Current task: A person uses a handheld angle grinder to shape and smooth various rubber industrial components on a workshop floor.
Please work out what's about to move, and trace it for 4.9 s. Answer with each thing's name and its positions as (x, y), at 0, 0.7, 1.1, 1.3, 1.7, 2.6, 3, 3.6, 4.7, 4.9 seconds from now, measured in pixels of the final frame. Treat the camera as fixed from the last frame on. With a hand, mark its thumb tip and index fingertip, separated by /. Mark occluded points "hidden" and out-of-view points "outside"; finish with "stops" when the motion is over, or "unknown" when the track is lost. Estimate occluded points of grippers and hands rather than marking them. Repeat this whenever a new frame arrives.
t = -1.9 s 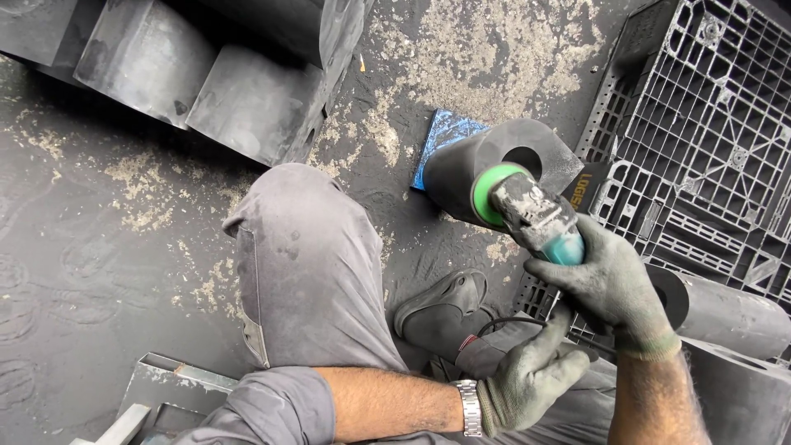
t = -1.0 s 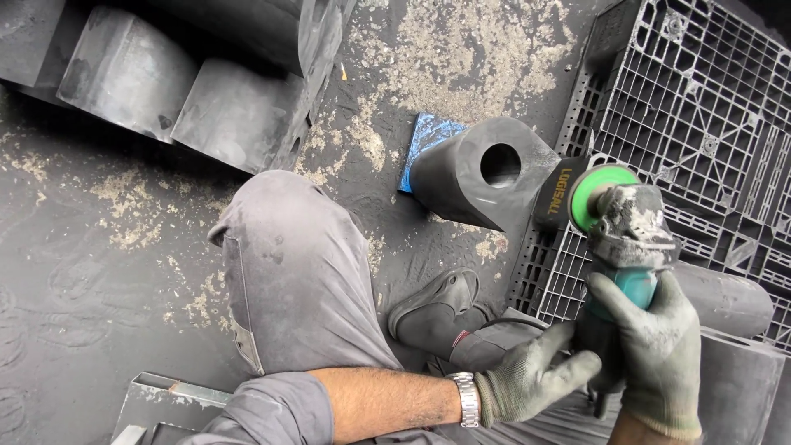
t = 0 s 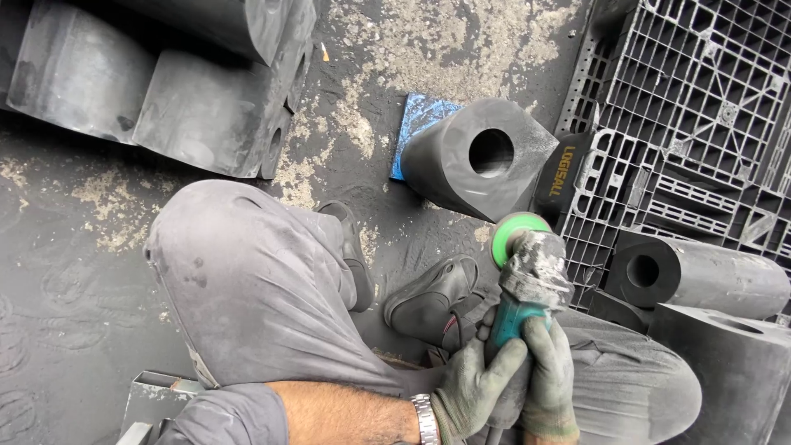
teal angle grinder with green disc: (522, 311) (515, 303) (516, 298) (503, 288) (506, 290) (503, 271) (499, 276) (516, 278) (579, 309) (581, 306)
left hand: (518, 346)/(511, 337) (514, 334)/(510, 337) (514, 332)/(510, 322) (503, 322)/(505, 320) (501, 320)/(503, 320) (504, 303)/(506, 316) (494, 303)/(495, 290) (513, 306)/(518, 312) (536, 204)/(534, 133) (546, 197)/(554, 132)
right hand: (536, 320)/(503, 308) (529, 307)/(500, 292) (532, 303)/(502, 288) (517, 295)/(490, 286) (516, 294)/(494, 280) (512, 273)/(490, 272) (508, 277)/(489, 270) (534, 279)/(508, 271) (613, 304)/(573, 284) (614, 298)/(572, 280)

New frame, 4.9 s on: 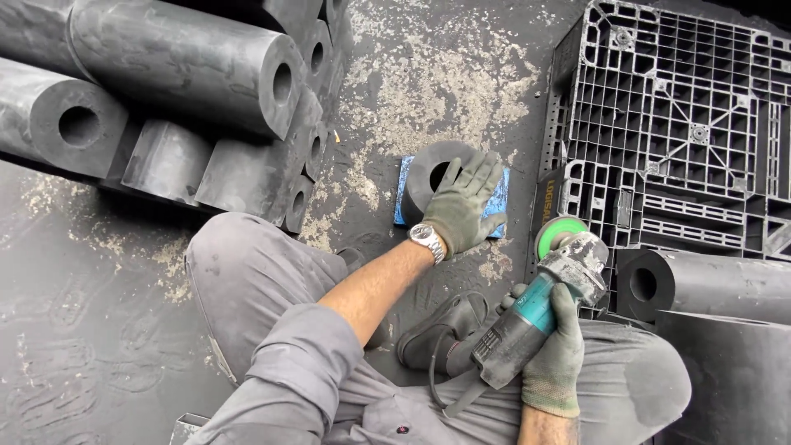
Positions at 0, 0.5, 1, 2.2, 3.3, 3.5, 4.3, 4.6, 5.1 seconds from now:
teal angle grinder with green disc: (541, 303) (533, 311) (520, 312) (461, 305) (472, 298) (467, 291) (439, 276) (471, 294) (491, 307)
left hand: (503, 219)/(498, 167) (478, 262)/(469, 208) (465, 293)/(460, 236) (451, 342)/(450, 355) (463, 334)/(457, 348) (454, 325)/(456, 338) (435, 312)/(445, 326) (459, 332)/(455, 346) (464, 333)/(464, 339)
right hand: (563, 290)/(533, 283) (551, 295)/(528, 286) (538, 297)/(517, 288) (457, 296)/(447, 296) (472, 286)/(459, 294) (465, 281)/(454, 283) (431, 265)/(427, 267) (468, 284)/(456, 285) (496, 298)/(481, 293)

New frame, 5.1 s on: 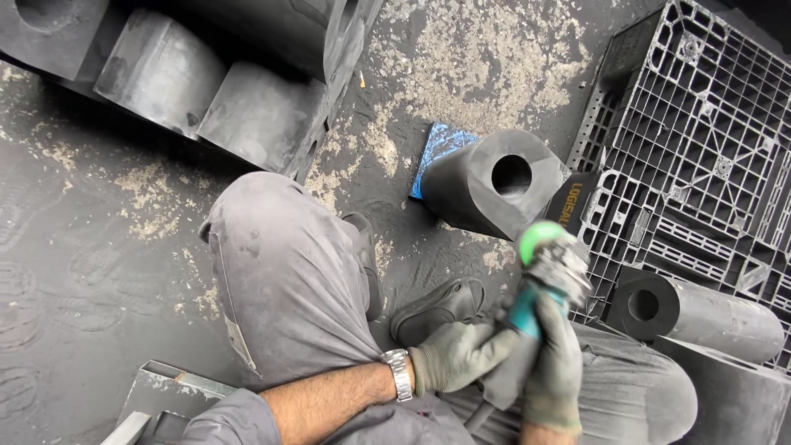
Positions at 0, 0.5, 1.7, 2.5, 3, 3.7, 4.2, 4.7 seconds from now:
teal angle grinder with green disc: (536, 309) (598, 335) (596, 335) (588, 332) (523, 294) (415, 183) (433, 193) (443, 192)
black D-shaped rubber block with bore: (494, 182) (494, 182) (502, 172) (480, 192) (475, 192) (480, 186) stops
left hand: (506, 331)/(494, 333) (527, 266)/(525, 208) (485, 228)/(512, 177) (447, 132)/(434, 128) (425, 145)/(415, 138) (406, 210)/(388, 203) (432, 212)/(404, 204) (442, 211)/(415, 201)
right hand: (548, 302)/(525, 291) (628, 332)/(599, 312) (621, 331)/(593, 314) (611, 327)/(585, 312) (530, 286)/(511, 277) (409, 175)/(406, 179) (436, 182)/(427, 183) (444, 180)/(435, 183)

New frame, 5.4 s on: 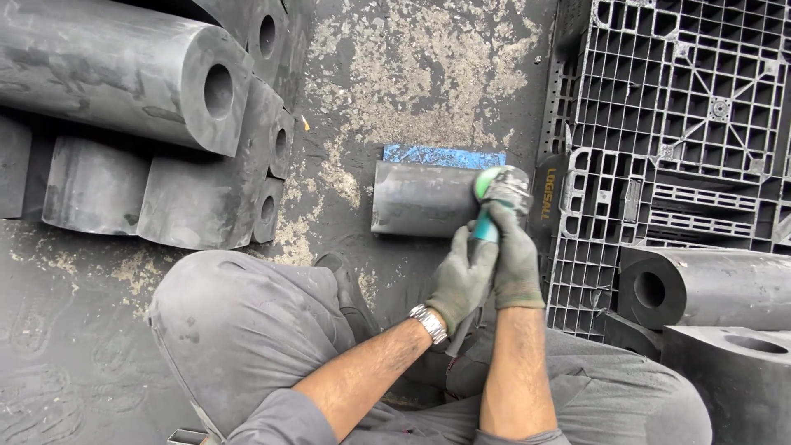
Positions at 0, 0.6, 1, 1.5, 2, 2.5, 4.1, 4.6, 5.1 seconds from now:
teal angle grinder with green disc: (492, 220) (525, 224) (640, 270) (744, 328) (734, 337) (755, 340) hidden hidden (669, 162)
black D-shaped rubber block with bore: (442, 200) (442, 200) (442, 200) (442, 200) (440, 208) (436, 193) (258, 281) (142, 180) (124, 167)
left hand: (488, 246)/(464, 224) (522, 246)/(495, 221) (526, 259)/(523, 253) (524, 265)/(542, 248) (498, 249)/(497, 237) (452, 230)/(462, 226) (244, 237)/(213, 236) (82, 157)/outside (106, 152)/(38, 180)
right hand: (494, 210)/(483, 211) (533, 208)/(518, 211) (688, 253)/(646, 237) outside/(738, 303) outside/(727, 307) outside/(747, 301) unknown

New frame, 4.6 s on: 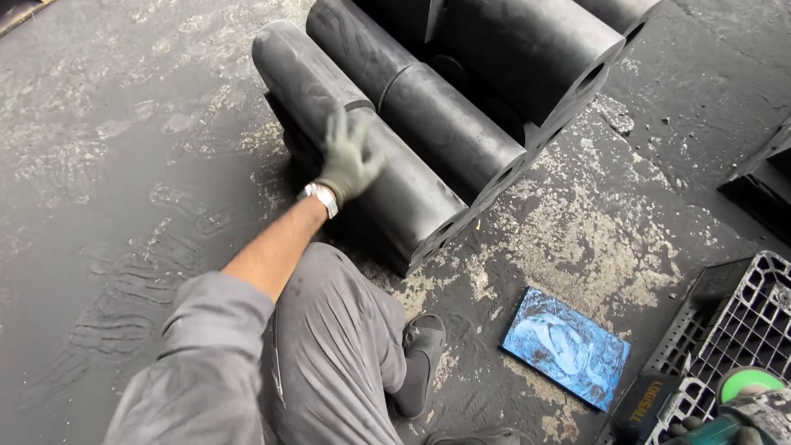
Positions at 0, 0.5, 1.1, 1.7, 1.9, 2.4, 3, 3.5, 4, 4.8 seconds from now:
teal angle grinder with green disc: hidden (740, 425) outside outside outside (682, 329) (656, 315) (638, 295) (633, 287) (618, 283)
black D-shaped rubber block with bore: (398, 192) (397, 181) (432, 195) stops
black D-shaped rubber block with bore: outside outside outside outside outside outside outside outside outside (648, 366)
left hand: (387, 164)/(369, 124) (399, 169)/(347, 160) (554, 275)/(552, 248) outside outside (663, 365)/(642, 355) (648, 354)/(632, 337) (632, 332)/(626, 331) (637, 322)/(623, 319) (624, 317)/(613, 319)

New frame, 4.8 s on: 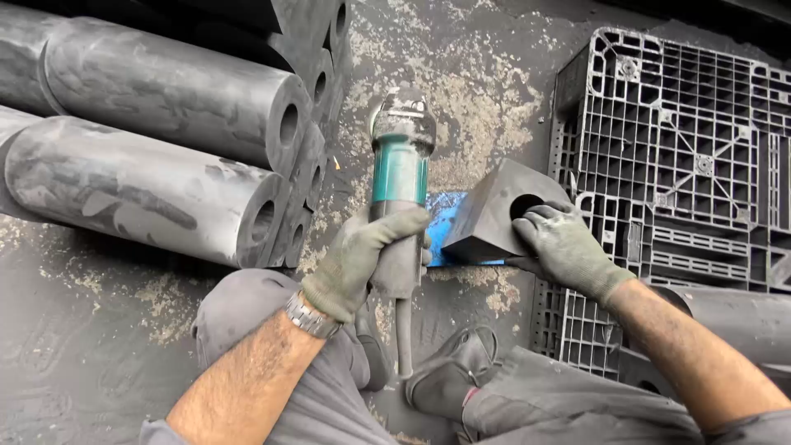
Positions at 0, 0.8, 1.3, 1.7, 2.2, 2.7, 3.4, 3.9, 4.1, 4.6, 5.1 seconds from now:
teal angle grinder with green disc: (400, 179) (411, 193) (428, 194) (506, 272) (586, 320) (573, 315) (572, 316) (546, 313) (571, 317) (563, 318) (553, 330)
black D-shaped rubber block with bore: (504, 216) (501, 224) (492, 219) (486, 237) stops
left hand: (417, 215)/(420, 217) (426, 233)/(427, 231) (443, 238)/(442, 231) (522, 315)/(508, 287) (563, 344)/(566, 331) (553, 347)/(556, 324) (550, 350)/(548, 327) (529, 353)/(529, 332) (544, 356)/(542, 331) (533, 356)/(533, 330) (530, 367)/(527, 341)
right hand: (516, 255)/(524, 225) (482, 250)/(509, 230) (502, 259)/(495, 223) (561, 306)/(527, 285) (576, 327)/(583, 322) (558, 320)/(569, 312) (552, 317)/(567, 311) (530, 319)/(550, 305) (547, 316)/(563, 311) (540, 318)/(554, 309) (530, 330)/(549, 318)

